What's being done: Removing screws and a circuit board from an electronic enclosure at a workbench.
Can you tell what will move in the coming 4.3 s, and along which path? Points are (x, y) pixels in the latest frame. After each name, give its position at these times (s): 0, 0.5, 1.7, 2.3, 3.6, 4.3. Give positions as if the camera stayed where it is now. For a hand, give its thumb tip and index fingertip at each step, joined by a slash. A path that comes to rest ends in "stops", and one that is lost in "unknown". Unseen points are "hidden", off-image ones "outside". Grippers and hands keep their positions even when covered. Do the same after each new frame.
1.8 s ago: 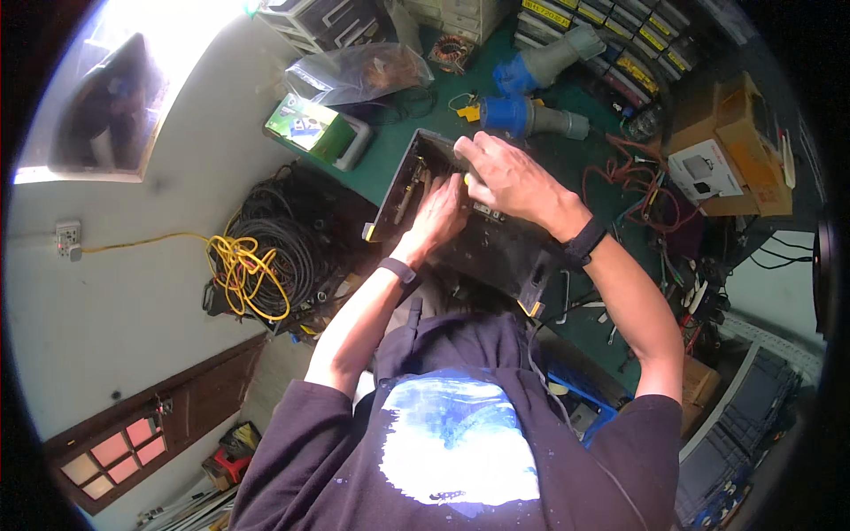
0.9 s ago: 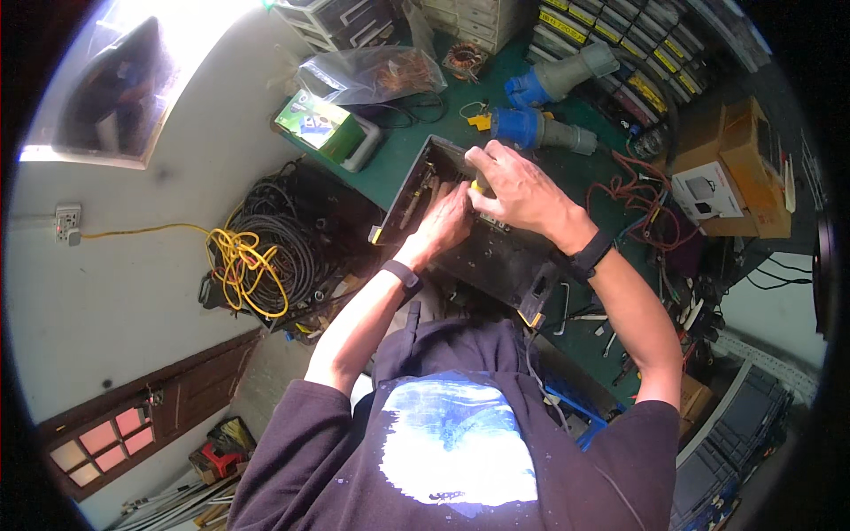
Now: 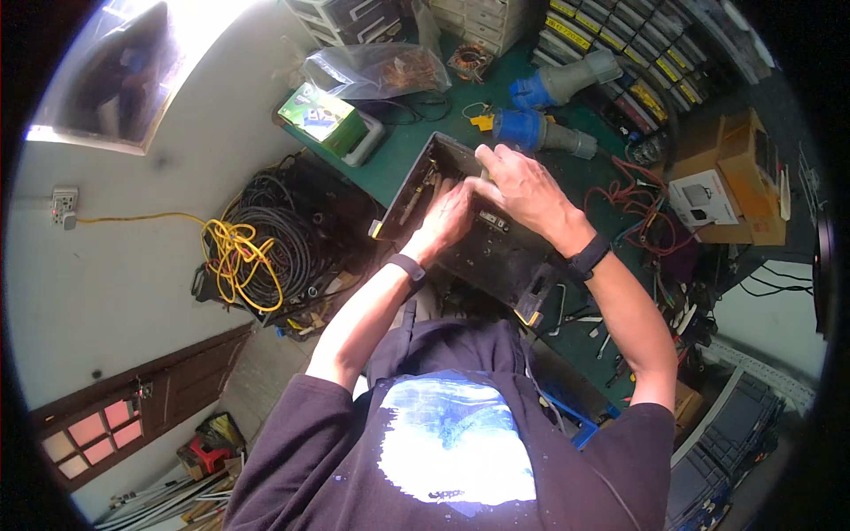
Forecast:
yellow and black screwdriver: (483, 178) (481, 181) (485, 184) (537, 180) (453, 167) (445, 168)
left hand: (469, 210)/(475, 187) (470, 210)/(474, 189) (470, 204)/(473, 183) (466, 199)/(471, 180) (454, 246)/(446, 214) (455, 252)/(435, 214)
right hand: (476, 186)/(478, 155) (482, 183)/(481, 158) (491, 186)/(491, 170) (548, 175)/(555, 162) (459, 160)/(463, 145) (440, 156)/(451, 142)

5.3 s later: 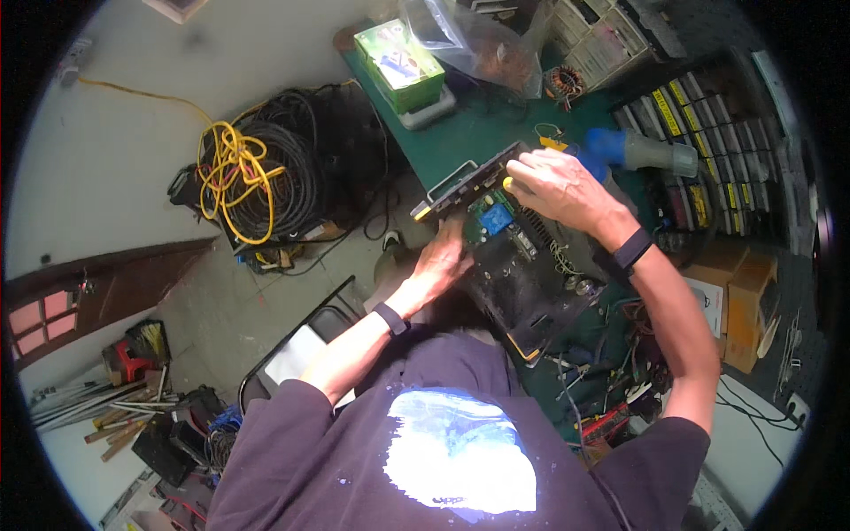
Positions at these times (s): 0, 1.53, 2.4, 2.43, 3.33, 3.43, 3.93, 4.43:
left hand: (472, 259)/(464, 217) (469, 254)/(458, 213) (477, 251)/(472, 207) (478, 250)/(473, 205) (481, 243)/(475, 198) stops
right hand: (515, 189)/(517, 172) (516, 176)/(524, 155) (521, 183)/(524, 161) (521, 184)/(521, 163) (521, 178)/(531, 159) stops

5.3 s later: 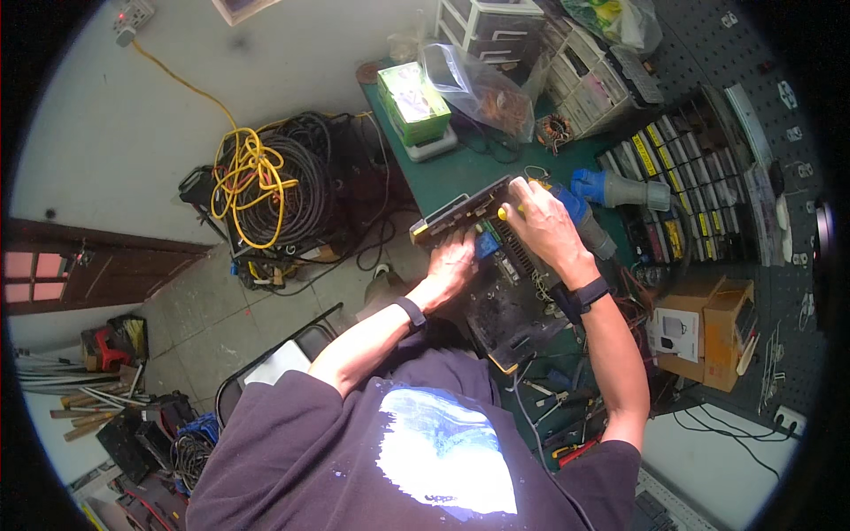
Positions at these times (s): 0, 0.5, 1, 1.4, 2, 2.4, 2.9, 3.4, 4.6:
yellow and black screwdriver: (503, 214) (504, 214) (535, 232) (546, 289) (522, 301) (526, 306) (523, 297) hidden (480, 279)
green circuit board with blue module: (483, 244) (481, 247) (485, 259) (471, 271) (463, 273) (474, 277) (495, 298) (498, 307) (418, 320)
left hand: (474, 267)/(471, 228) (473, 268)/(469, 229) (470, 283)/(478, 243) (456, 297)/(461, 256) (448, 298)/(451, 256) (455, 301)/(462, 253) (469, 320)/(492, 278) (470, 337)/(491, 252) (383, 287)/(409, 282)
right hand: (509, 207)/(516, 190) (518, 215)/(519, 198) (552, 238)/(560, 223) (561, 299)/(573, 291) (530, 322)/(546, 313) (532, 328)/(543, 313) (542, 315)/(553, 300) (511, 321)/(513, 303) (474, 340)/(454, 326)

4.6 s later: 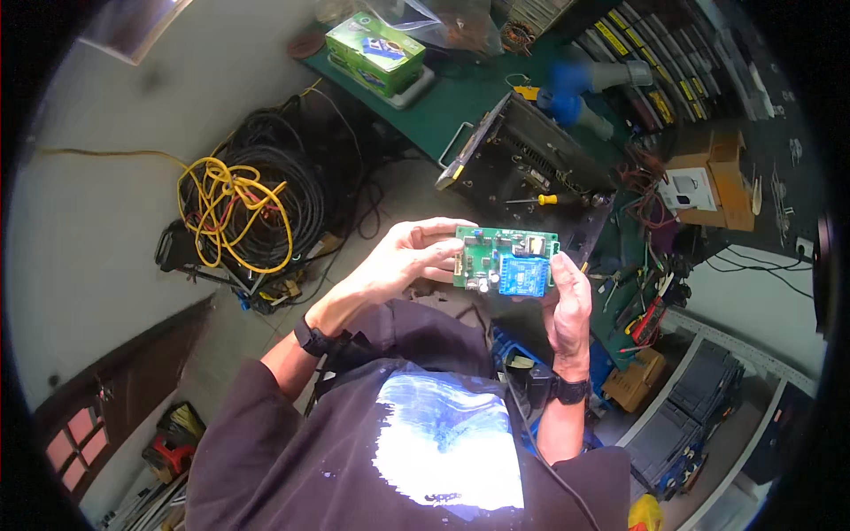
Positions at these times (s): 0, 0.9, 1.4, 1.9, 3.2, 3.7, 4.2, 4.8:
green circuit board with blue module: (506, 262) (496, 252) (493, 253) (486, 246) (506, 250) (509, 254) (502, 255) (501, 247)
left hand: (460, 246)/(474, 229) (482, 287)/(488, 231) (485, 264)/(491, 245) (459, 223)/(490, 240) (497, 276)/(496, 241) (498, 289)/(497, 236) (493, 253)/(496, 257) (490, 248)/(490, 247)
right hand: (559, 258)/(532, 253) (535, 247)/(521, 252) (526, 246)/(531, 219) (535, 231)/(531, 226) (533, 256)/(537, 216) (542, 270)/(542, 209) (535, 240)/(532, 236) (520, 244)/(521, 225)

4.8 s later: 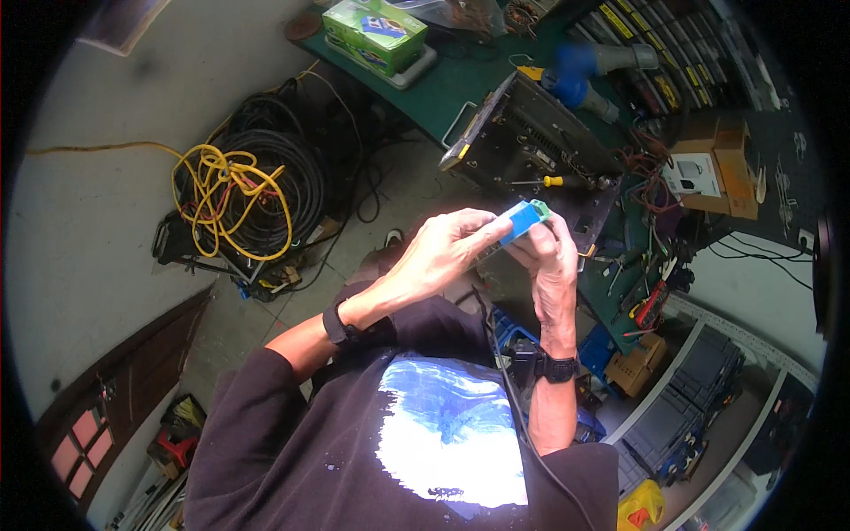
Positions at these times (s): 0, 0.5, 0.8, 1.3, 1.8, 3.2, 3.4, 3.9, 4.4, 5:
green circuit board with blue module: (511, 230) (516, 228) (514, 232) (513, 236) (514, 240) (515, 238) (511, 235) (508, 233) (502, 257) (499, 263)
left hand: (501, 230)/(499, 229) (504, 233)/(497, 230) (505, 243)/(501, 224) (504, 270)/(503, 225) (495, 277)/(509, 227) (486, 241)/(494, 216) (479, 241)/(491, 213) (474, 250)/(487, 219) (484, 297)/(494, 211) (480, 296)/(492, 211)
right hand: (531, 226)/(530, 207) (518, 238)/(526, 211) (523, 239)/(536, 200) (527, 265)/(549, 196) (531, 244)/(537, 214) (548, 250)/(550, 201) (542, 240)/(539, 197) (537, 237)/(521, 212) (535, 260)/(529, 220) (534, 274)/(526, 223)

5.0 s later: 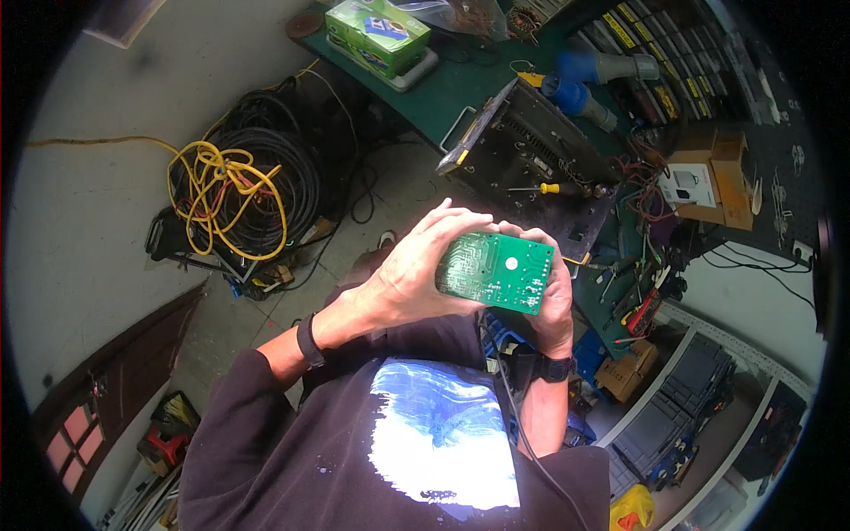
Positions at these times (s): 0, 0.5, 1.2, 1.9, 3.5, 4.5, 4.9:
green circuit board with blue module: (494, 271) (495, 250) (492, 248) (469, 266) (479, 241) (480, 245) (489, 257)
left hand: (475, 302)/(489, 219) (486, 284)/(485, 226) (477, 259)/(481, 260) (449, 219)/(484, 268) (456, 201)/(481, 192) (482, 263)/(470, 189) (492, 279)/(495, 212)
right hand: (529, 282)/(523, 231) (507, 258)/(517, 232) (493, 252)/(491, 264) (528, 260)/(504, 193) (518, 246)/(493, 229) (493, 276)/(486, 252) (503, 291)/(493, 267)

